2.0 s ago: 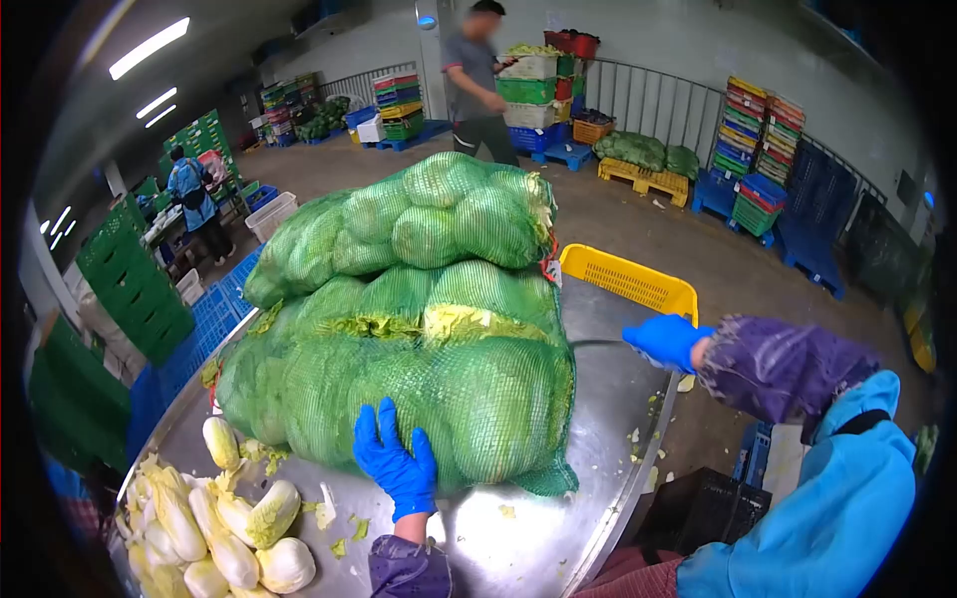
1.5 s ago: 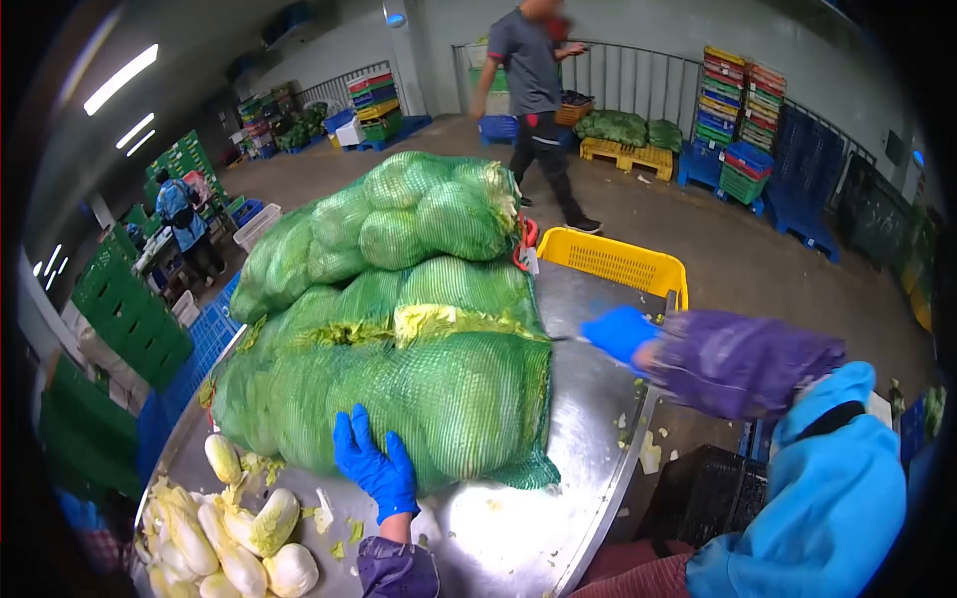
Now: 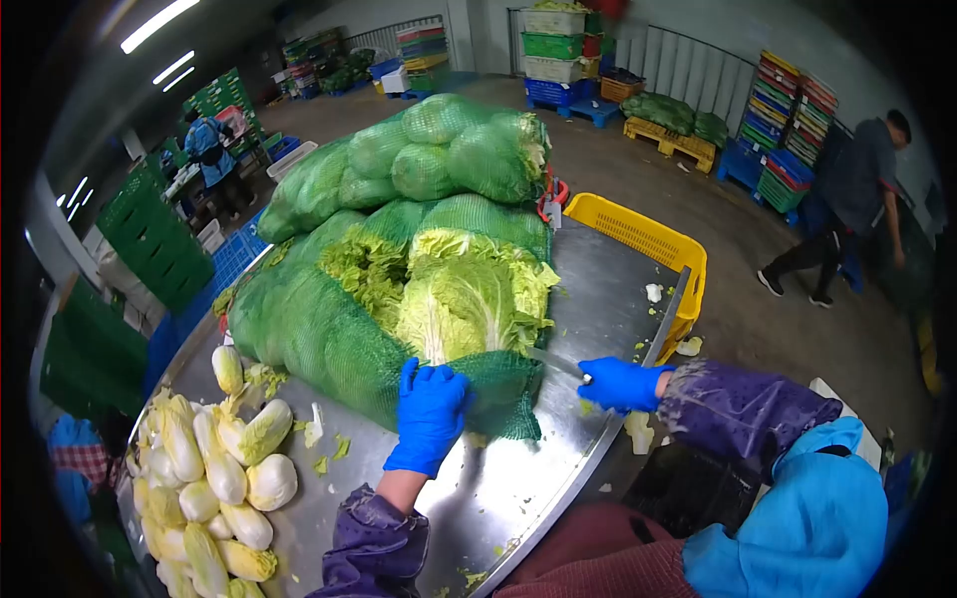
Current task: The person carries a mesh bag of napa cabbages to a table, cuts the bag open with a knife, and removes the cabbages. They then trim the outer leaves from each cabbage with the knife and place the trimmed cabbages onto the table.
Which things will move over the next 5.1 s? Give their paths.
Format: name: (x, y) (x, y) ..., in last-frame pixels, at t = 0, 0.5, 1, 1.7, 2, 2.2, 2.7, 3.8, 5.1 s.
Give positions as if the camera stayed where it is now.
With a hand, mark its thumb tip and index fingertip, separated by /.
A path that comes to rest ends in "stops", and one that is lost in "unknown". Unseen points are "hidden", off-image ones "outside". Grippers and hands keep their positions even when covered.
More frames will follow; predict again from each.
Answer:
curved knife: (565, 366) (562, 439) (491, 248) (438, 586) (457, 472) (493, 448) (474, 454) (453, 446) (457, 448)
napa cabbage: (461, 306) (461, 306) (455, 326) (435, 503) (434, 489) (436, 494) (441, 495) (453, 496) (460, 495)
left hand: (470, 395)/(464, 391) (376, 466)/(379, 458) (404, 428)/(385, 403) (387, 503)/(368, 478) (444, 518)/(388, 467) (441, 517)/(389, 469) (451, 514)/(396, 472) (443, 507)/(397, 487) (445, 477)/(411, 469)
right hand: (584, 387)/(587, 381) (587, 462)/(589, 451) (493, 284)/(497, 267) (463, 578)/(447, 572) (469, 513)/(463, 489) (511, 474)/(500, 451) (493, 469)/(494, 465) (457, 477)/(469, 444) (457, 474)/(472, 438)

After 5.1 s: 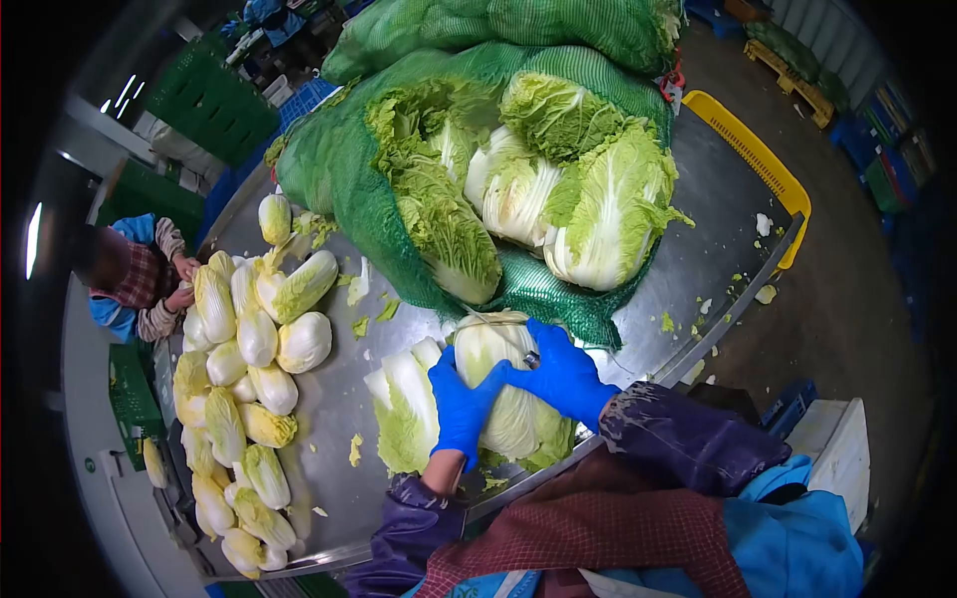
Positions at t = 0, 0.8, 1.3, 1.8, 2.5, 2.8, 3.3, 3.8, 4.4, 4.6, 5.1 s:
curved knife: (517, 338) (564, 299) (481, 326) (403, 342) (522, 340) (424, 384) (436, 432) (511, 352) (521, 333) (403, 378) (515, 328)
napa cabbage: (505, 389) (460, 395) (402, 407) (399, 414) (412, 442) (415, 444) (419, 437) (440, 454) (384, 452) (401, 450) (414, 430)
left hand: (495, 367)/(458, 349) (434, 395)/(423, 368) (390, 442)/(363, 380) (350, 410)/(383, 372) (363, 455)/(396, 411) (358, 435)/(403, 397) (431, 477)/(399, 401) (457, 505)/(416, 411) (321, 454)/(366, 402) (331, 448)/(380, 393) (354, 428)/(390, 397)
right hand: (511, 371)/(537, 329) (553, 354)/(565, 328) (471, 395)/(478, 356) (402, 431)/(412, 373) (523, 368)/(513, 320) (421, 451)/(428, 391) (486, 425)/(451, 406) (522, 378)/(520, 353) (510, 366)/(507, 318) (421, 436)/(425, 390) (516, 375)/(511, 331)

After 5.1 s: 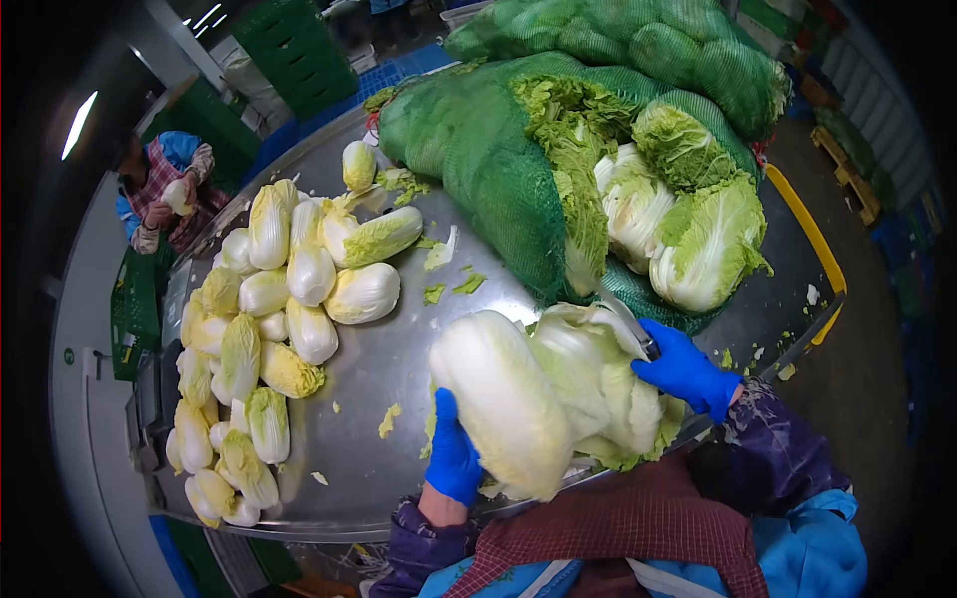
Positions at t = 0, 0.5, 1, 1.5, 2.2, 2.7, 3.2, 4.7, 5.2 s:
curved knife: (628, 321) (568, 304) (584, 304) (492, 353) (501, 339) (529, 300) (515, 340) (508, 393) (560, 341)
napa cabbage: (501, 404) (518, 401) (493, 405) (492, 404) (473, 389) (485, 414) (509, 423) (372, 367) (190, 311)
left hand: (438, 387)/(477, 365) (474, 392)/(499, 366) (427, 382)/(512, 351) (477, 414)/(477, 377) (430, 392)/(464, 373) (471, 434)/(465, 382) (515, 434)/(484, 374) (316, 369)/(354, 343) (180, 332)/(177, 322)
right hand: (621, 366)/(618, 326) (559, 384)/(554, 346) (591, 372)/(587, 325) (540, 385)/(511, 305) (494, 401)/(510, 342) (530, 372)/(530, 309) (545, 404)/(511, 335) (519, 451)/(510, 431) (573, 376)/(569, 366)

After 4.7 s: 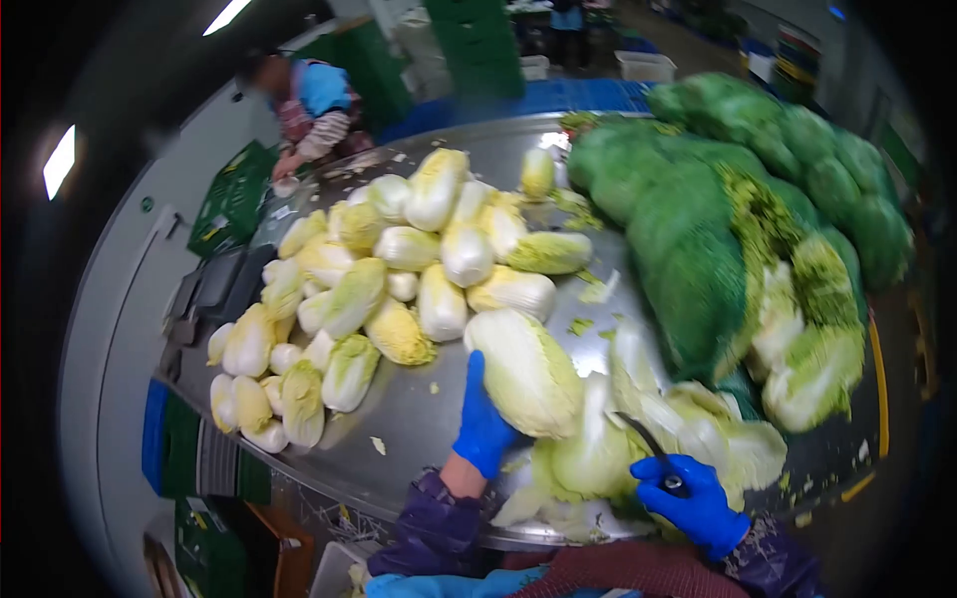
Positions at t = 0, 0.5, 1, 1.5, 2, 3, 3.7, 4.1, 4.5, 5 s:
curved knife: (652, 446) (695, 415) (771, 226) (736, 350) (789, 319) (798, 405) (845, 438) (698, 445) (674, 437) (679, 428)
napa cabbage: (523, 374) (321, 228) hidden hidden hidden hidden hidden hidden hidden hidden
napa cabbage: (740, 317) (740, 317) (740, 317) (696, 335) (644, 414) (693, 429) (632, 461) (638, 457) (633, 453) (642, 461)
left hand: (470, 352)/(510, 342) (301, 243)/(300, 231) (738, 333)/(763, 301) (697, 291)/(696, 263) (698, 411)/(706, 372) (666, 384)/(684, 382) (614, 513)/(652, 425) (637, 501)/(644, 405) (636, 489)/(641, 396) (648, 500)/(643, 415)
right hand: (641, 499)/(637, 479) (696, 449)/(691, 440) (765, 253)/(762, 252) (727, 377)/(734, 357) (776, 436)/(800, 358) (785, 461)/(790, 421) (829, 455)/(835, 446) (699, 505)/(708, 469) (687, 469)/(694, 465) (687, 463)/(694, 457)

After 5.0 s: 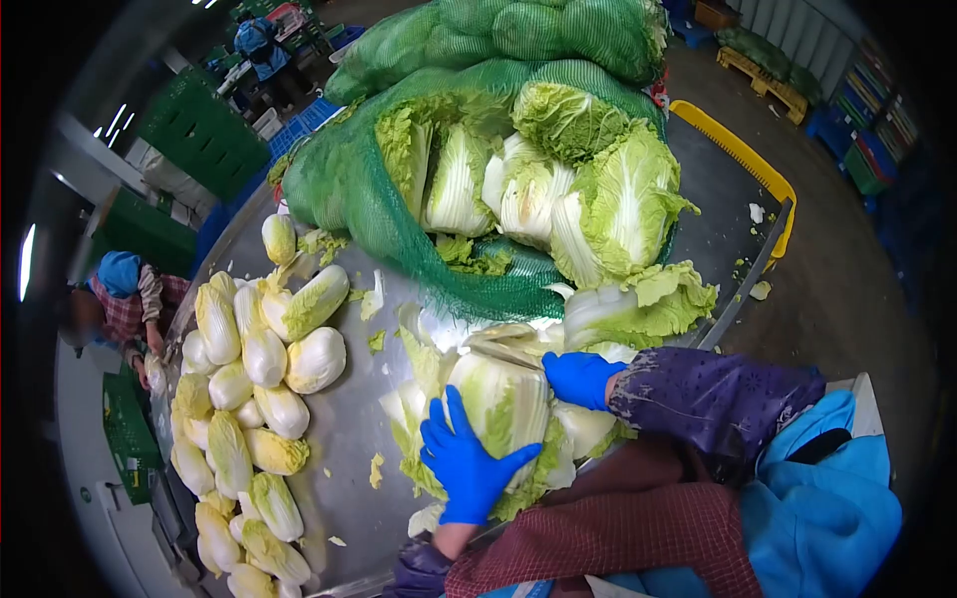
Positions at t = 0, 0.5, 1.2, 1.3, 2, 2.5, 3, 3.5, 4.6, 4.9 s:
curved knife: (516, 359) (556, 359) (477, 400) (464, 431) (414, 366) (515, 283) (386, 381) (475, 374) (543, 386) (527, 343)
napa cabbage: (498, 416) (492, 405) (445, 403) (441, 398) (421, 425) (395, 440) (394, 447) (429, 469) (549, 425) (478, 448)
left hand: (525, 447)/(444, 391) (457, 426)/(421, 382) (422, 374)/(415, 351) (416, 368)/(414, 347) (387, 425)/(362, 399) (368, 463)/(345, 437) (416, 458)/(379, 454) (442, 516)/(410, 417) (552, 462)/(494, 411) (454, 456)/(449, 423)
right hand: (549, 381)/(555, 369) (565, 392)/(552, 335) (499, 427)/(484, 361) (495, 443)/(483, 380) (451, 430)/(436, 369) (527, 333)/(536, 312) (401, 412)/(410, 397) (497, 443)/(482, 406) (568, 391)/(565, 383) (546, 398)/(544, 373)

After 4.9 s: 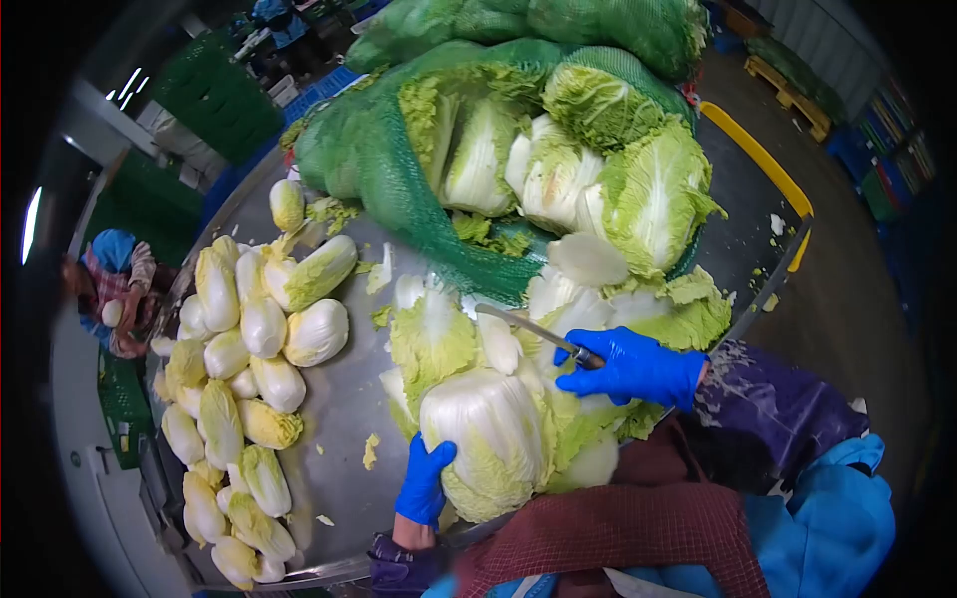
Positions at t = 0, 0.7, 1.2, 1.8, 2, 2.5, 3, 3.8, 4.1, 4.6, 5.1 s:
curved knife: (544, 333) (598, 280) (501, 321) (505, 346) (498, 343) (521, 309) (461, 347) (452, 353) (490, 304) (467, 431) (541, 406)
napa cabbage: (484, 441) (481, 410) (473, 399) (486, 420) (488, 428) (429, 418) (449, 431) (459, 440) (463, 438) (451, 453) (491, 469)
left hand: (458, 446)/(453, 410) (408, 421)/(434, 392) (396, 411)/(421, 371) (476, 424)/(432, 389) (459, 426)/(426, 386) (388, 434)/(398, 406) (421, 462)/(412, 405) (474, 472)/(417, 402) (458, 477)/(423, 415) (434, 498)/(413, 416) (491, 522)/(452, 437)
right hand: (560, 393)/(558, 366) (601, 361)/(601, 321) (508, 412)/(500, 355) (512, 381)/(515, 343) (516, 376)/(518, 346) (524, 345)/(522, 311) (481, 436)/(476, 360) (510, 428)/(465, 355) (518, 401)/(476, 350) (544, 415)/(515, 383) (588, 379)/(565, 368)

